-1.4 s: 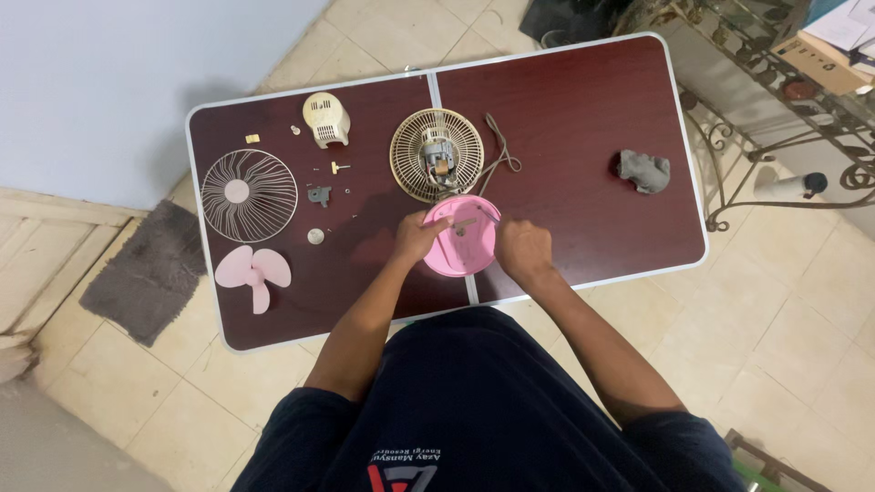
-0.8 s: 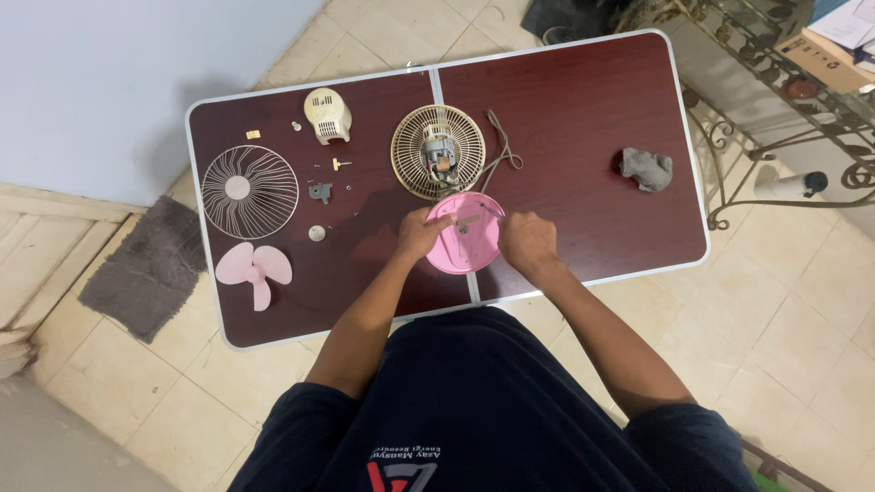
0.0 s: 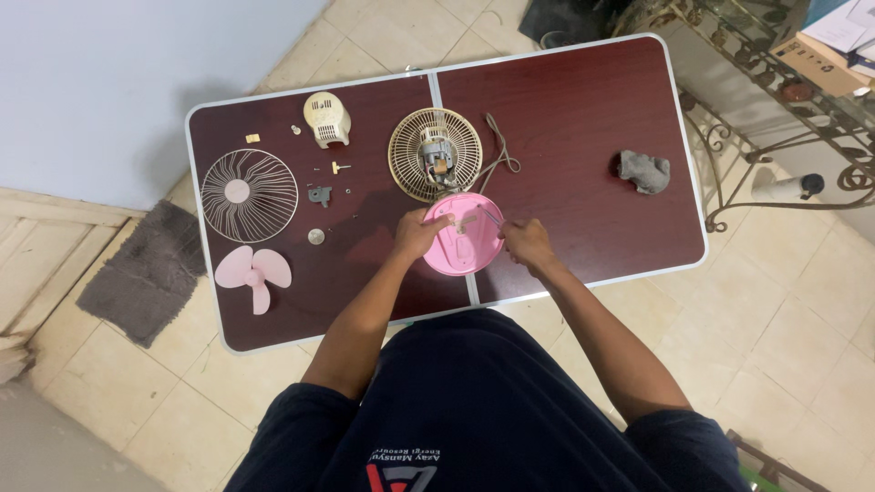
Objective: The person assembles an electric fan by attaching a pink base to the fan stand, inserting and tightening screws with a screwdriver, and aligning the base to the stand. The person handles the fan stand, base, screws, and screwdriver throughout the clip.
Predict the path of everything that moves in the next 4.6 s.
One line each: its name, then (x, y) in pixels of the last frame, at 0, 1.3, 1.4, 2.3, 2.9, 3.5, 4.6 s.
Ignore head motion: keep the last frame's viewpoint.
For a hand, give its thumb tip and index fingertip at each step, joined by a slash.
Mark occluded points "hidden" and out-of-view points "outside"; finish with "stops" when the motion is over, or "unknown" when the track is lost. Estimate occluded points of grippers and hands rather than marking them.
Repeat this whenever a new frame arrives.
blue-handled screwdriver: (500, 225) (500, 217) (503, 218) (501, 221) (500, 216) (495, 210) (492, 202)
right hand: (505, 224)/(502, 232) (504, 214)/(508, 220) (507, 215)/(511, 219) (502, 225)/(510, 219) (505, 211)/(507, 217) (504, 220)/(502, 215) (504, 226)/(499, 212)

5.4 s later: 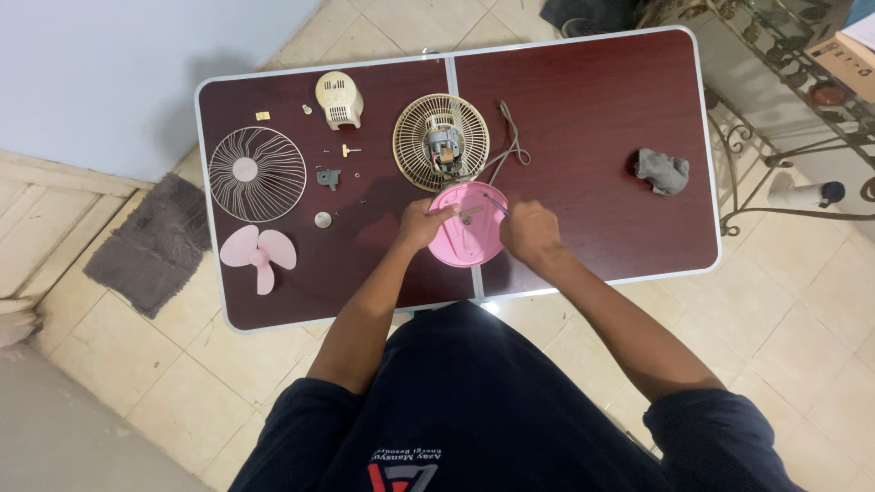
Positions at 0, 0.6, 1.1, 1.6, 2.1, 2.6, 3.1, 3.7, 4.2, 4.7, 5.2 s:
pink round fan base: (469, 224) (470, 222) (471, 222) (470, 224) (468, 228) (465, 241) (460, 247) (449, 244) stops
blue-handled screwdriver: (505, 208) (515, 214) (531, 224) (521, 228) (507, 233) stops
left hand: (457, 209)/(452, 208) (458, 208)/(451, 211) (457, 208)/(451, 209) (459, 210)/(451, 209) (457, 213)/(449, 214) (453, 239)/(449, 228) (442, 252)/(420, 235) (348, 249)/(343, 241) (330, 217)/(330, 211) (336, 210)/(337, 204) (337, 204)/(338, 198)
right hand: (510, 221)/(514, 211) (518, 206)/(507, 210) (529, 229)/(534, 225) (517, 241)/(523, 231) (513, 210)/(518, 196) (488, 237)/(492, 229) (487, 247)/(495, 225) (392, 244)/(393, 234) (352, 213)/(353, 209) (348, 203)/(351, 201) (344, 204)/(342, 205)

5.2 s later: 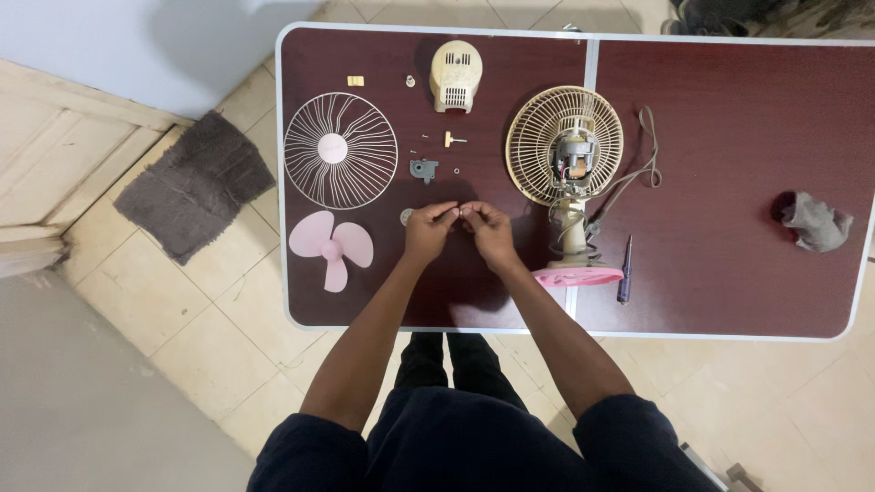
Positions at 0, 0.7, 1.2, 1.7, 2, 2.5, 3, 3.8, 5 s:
pink round fan base: (578, 276) (578, 276) (578, 276) (578, 276) (570, 284) (569, 270) (589, 250) (591, 236) (590, 237)
small metal screw: (461, 212) (480, 225) (535, 266) (592, 269) (596, 275) (606, 275) (598, 266) (597, 280) (594, 281)
left hand: (458, 210)/(457, 201) (480, 237)/(481, 235) (542, 282)/(541, 276) (595, 300)/(592, 288) (557, 299)/(541, 265) (568, 274)/(558, 259) (590, 240)/(577, 236) (590, 223)/(572, 224) (589, 224)/(571, 226)
right hand: (464, 209)/(460, 209) (486, 239)/(482, 232) (553, 282)/(548, 274) (612, 289)/(607, 282) (622, 295)/(615, 288) (626, 291)/(621, 288) (617, 282)/(615, 276) (614, 302)/(615, 293) (610, 294)/(611, 289)

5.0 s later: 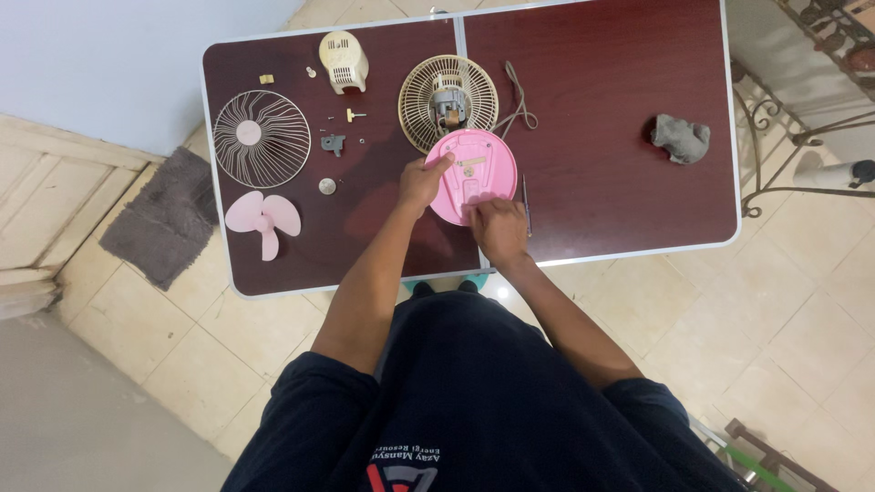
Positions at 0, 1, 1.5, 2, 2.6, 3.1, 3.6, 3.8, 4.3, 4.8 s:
blue-handled screwdriver: (526, 206) (526, 206) (526, 206) (526, 206) (528, 207) (538, 191) (499, 232) stops
right hand: (472, 210)/(474, 207) (468, 213)/(473, 208) (467, 212)/(473, 212) (467, 209)/(475, 209) (523, 220)/(530, 209) (540, 208)/(545, 200) (513, 251)/(509, 230) (506, 251)/(503, 231) (504, 247)/(500, 228) (507, 239)/(503, 226)

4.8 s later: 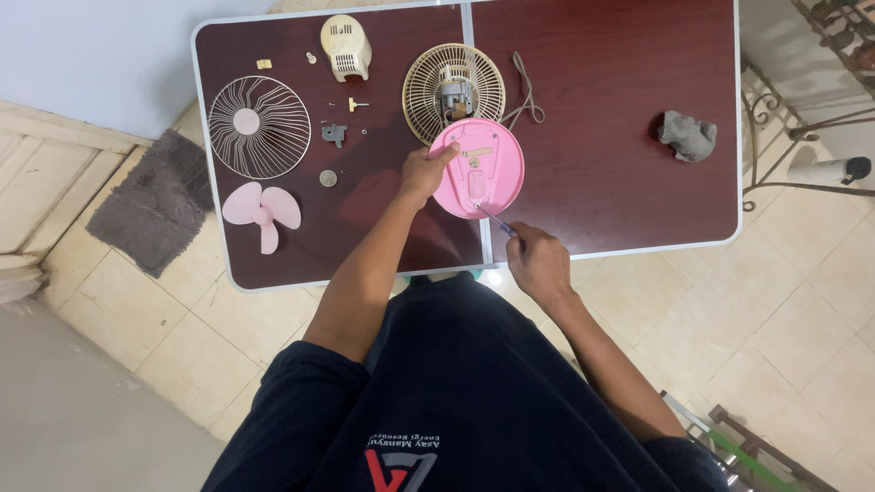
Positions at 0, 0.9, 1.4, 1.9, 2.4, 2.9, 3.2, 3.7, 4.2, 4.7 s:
right hand: (516, 237)/(512, 223) (509, 224)/(507, 216) (490, 215)/(506, 221) (497, 224)/(508, 215) (496, 209)/(512, 207) (498, 215)/(515, 209) (493, 214)/(512, 213) (494, 215)/(514, 212) (498, 219)/(512, 215) (491, 226)/(504, 227)

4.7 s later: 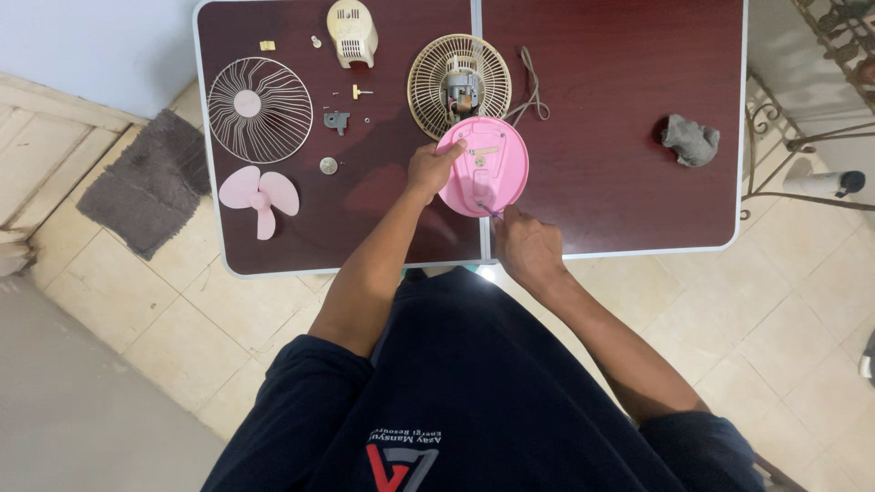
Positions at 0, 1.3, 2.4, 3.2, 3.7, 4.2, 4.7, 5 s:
pink round fan base: (481, 167) (480, 165) (474, 168) (474, 170) (472, 188) (466, 205) stops
cream fan stand with motor and rear grille: (459, 90) (459, 90) (462, 89) (462, 92) (463, 96) (461, 107) stops
blue-handled screwdriver: (498, 216) (495, 212) (539, 195) (541, 179) stops
left hand: (464, 144)/(458, 154) (462, 141)/(456, 153) (457, 144)/(452, 155) (455, 147)/(448, 158) (454, 172)/(450, 172) (450, 205)/(446, 193) stops
right hand: (497, 222)/(510, 224) (499, 219)/(505, 221) (537, 203)/(543, 201) (527, 160)/(526, 161) (490, 188)/(500, 179) (483, 210)/(500, 202) (486, 212)/(498, 196) (489, 214)/(499, 193)

